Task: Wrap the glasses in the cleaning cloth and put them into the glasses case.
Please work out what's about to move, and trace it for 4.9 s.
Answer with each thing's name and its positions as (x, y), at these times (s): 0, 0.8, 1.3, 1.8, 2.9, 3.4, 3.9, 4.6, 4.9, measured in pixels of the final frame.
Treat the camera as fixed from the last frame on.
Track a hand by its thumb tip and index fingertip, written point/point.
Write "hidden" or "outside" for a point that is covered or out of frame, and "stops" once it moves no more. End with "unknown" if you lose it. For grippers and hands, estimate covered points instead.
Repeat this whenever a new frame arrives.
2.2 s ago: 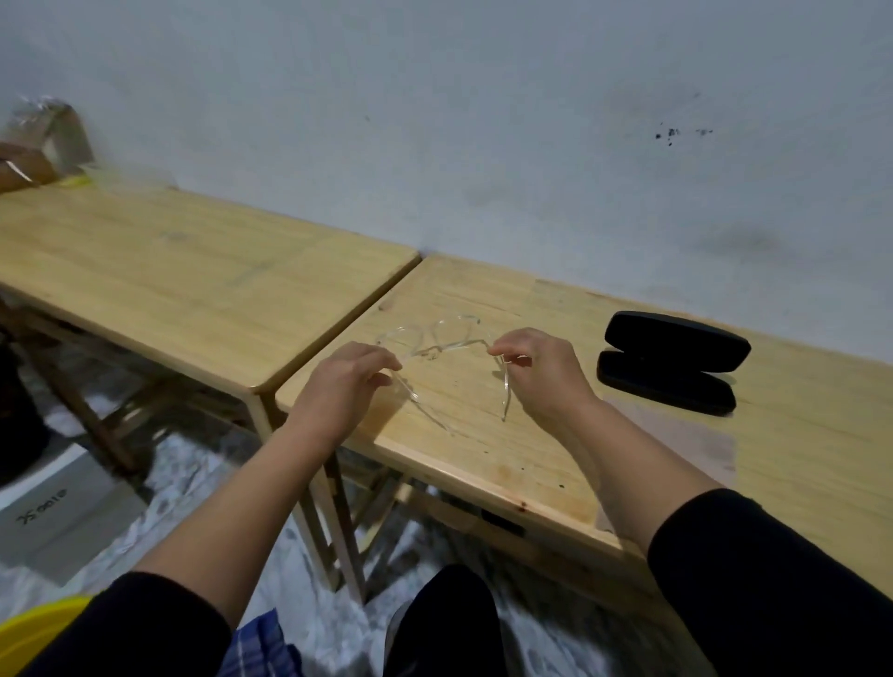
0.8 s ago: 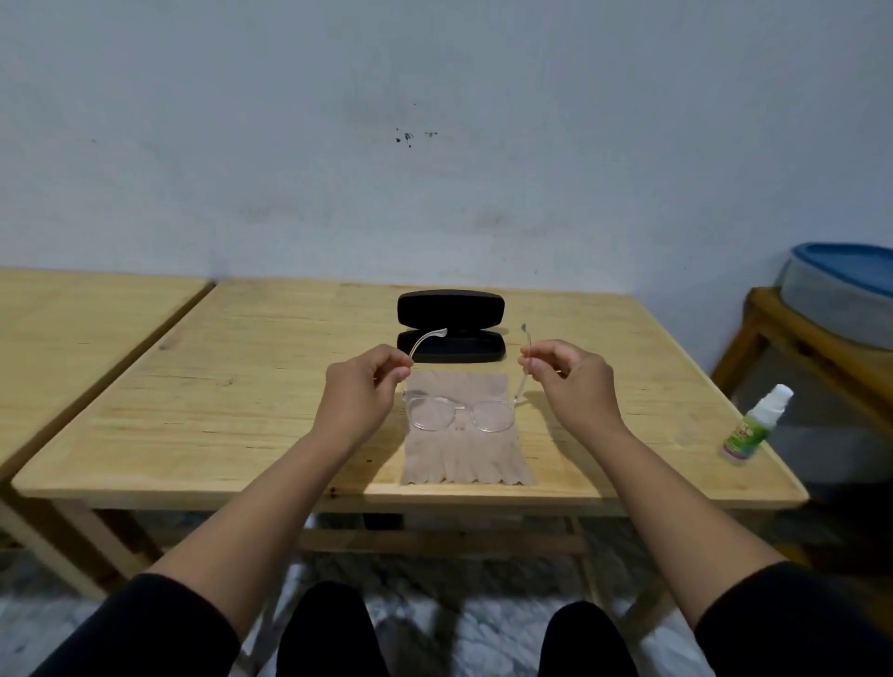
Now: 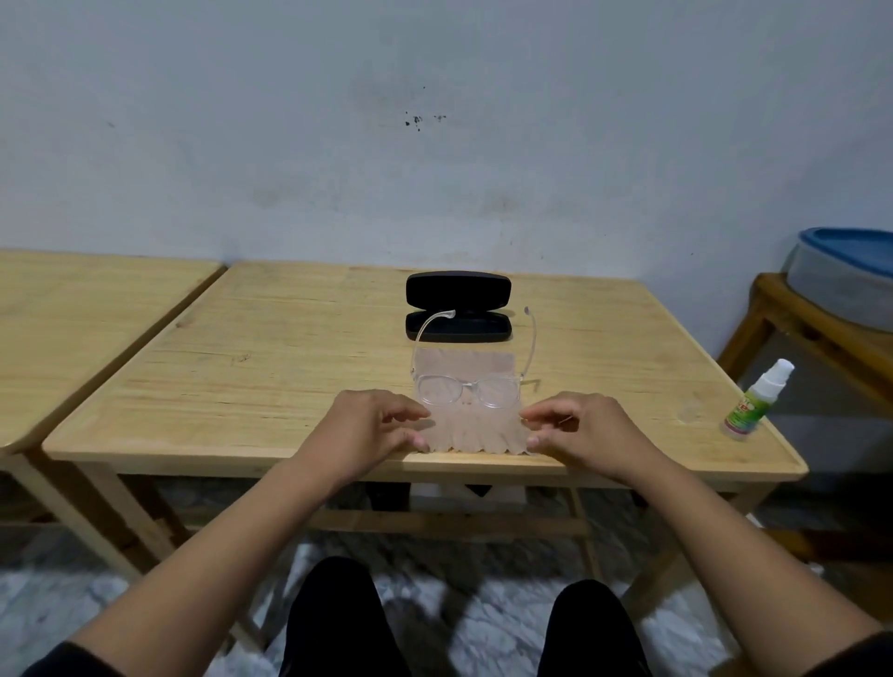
clear-framed glasses: (469, 387) (469, 387) (469, 387) (469, 387) (467, 373) (466, 368) (473, 374) (471, 372) (467, 317)
beige cleaning cloth: (469, 408) (464, 381) (466, 376) (468, 380) (465, 386) (468, 386) (473, 391) (471, 389) (469, 335)
left hand: (427, 443)/(430, 413) (430, 387)/(430, 389) (435, 366)/(442, 364) (395, 341)/(398, 344) (412, 333)/(428, 354) (414, 350)/(424, 347) (441, 362)/(451, 357) (434, 365)/(436, 359) (434, 312)/(435, 308)
right hand: (525, 441)/(518, 413) (515, 384)/(510, 388) (513, 384)/(513, 361) (544, 359)/(536, 352) (527, 320)/(503, 355) (510, 363)/(502, 355) (507, 366)/(500, 359) (506, 372)/(502, 361) (504, 320)/(500, 312)

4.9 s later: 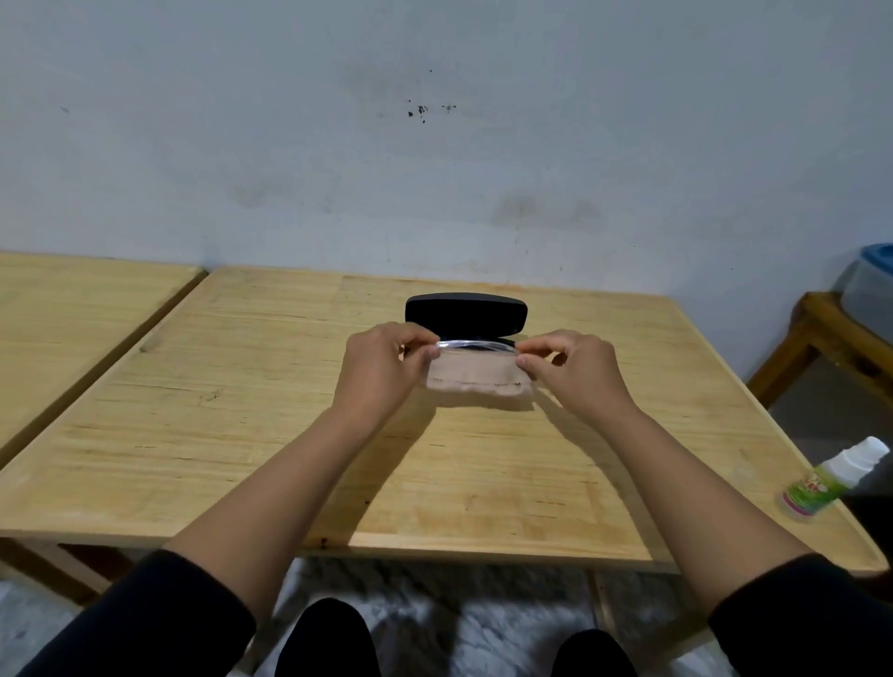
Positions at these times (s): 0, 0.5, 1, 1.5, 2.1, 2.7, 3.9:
clear-framed glasses: (476, 350) (467, 328) (464, 336) (461, 341) (461, 341) hidden hidden
beige cleaning cloth: (477, 373) (468, 346) (464, 352) (463, 353) (463, 353) hidden hidden
black glasses case: (466, 324) (466, 324) (466, 324) (466, 335) (465, 342) (467, 353) (454, 289)
left hand: (437, 346)/(437, 340) (428, 324)/(431, 319) (430, 332)/(429, 325) (433, 368)/(399, 326) (431, 367)/(397, 324) (424, 368)/(407, 326) (420, 286)/(405, 262)
right hand: (519, 355)/(514, 345) (505, 329)/(502, 321) (499, 338)/(499, 326) (526, 298)/(524, 297) (521, 317)/(515, 308) (521, 352)/(517, 338) (487, 285)/(496, 266)

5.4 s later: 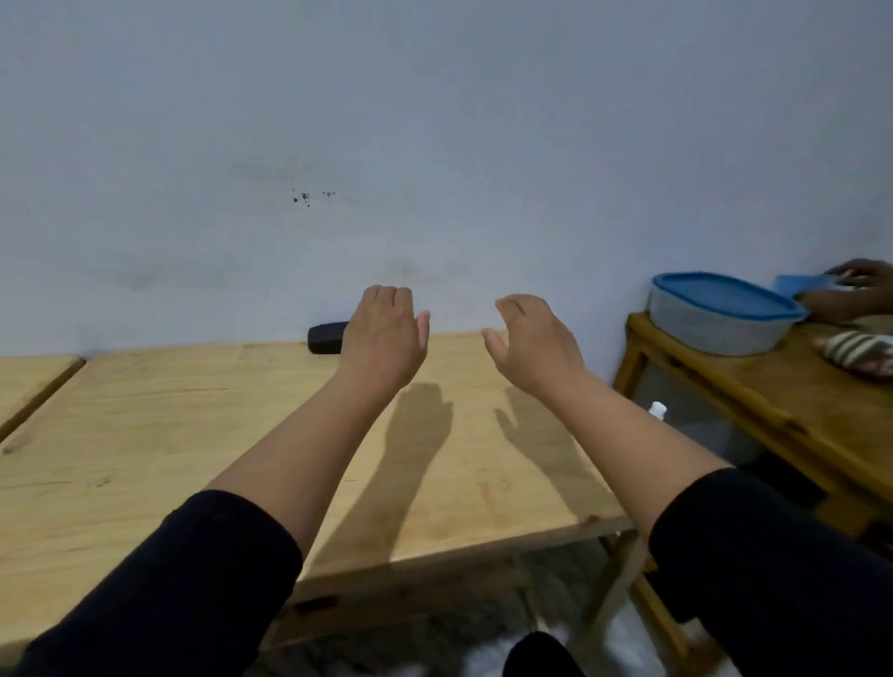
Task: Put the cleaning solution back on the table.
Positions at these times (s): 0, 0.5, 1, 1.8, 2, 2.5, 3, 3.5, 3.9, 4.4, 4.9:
spray bottle with green label: (656, 412) (656, 412) (659, 448) (652, 446) (653, 440) (653, 441) (654, 444) (555, 361) (456, 323) (425, 315) (423, 311)
clear plastic bottle cap: (603, 465) (603, 465) (603, 465) (662, 397) (667, 407) (660, 413) (662, 416) (563, 335) (458, 301) (426, 296) (425, 293)
left hand: (424, 307)/(402, 294) (563, 430)/(543, 402) (597, 463)/(576, 430) (672, 402)/(661, 383) (680, 413)/(673, 398) (606, 450)/(594, 431) (608, 453)/(596, 433) (475, 387)/(466, 374) (391, 375)/(374, 362) stops
right hand: (488, 325)/(501, 297) (665, 404)/(679, 372) (651, 455)/(681, 417) (652, 455)/(668, 418) (656, 451)/(672, 417) (648, 452)/(664, 400) (647, 454)/(663, 405) (550, 374)/(565, 327) (454, 334)/(457, 294) (425, 321)/(424, 288) (419, 323)/(425, 278)

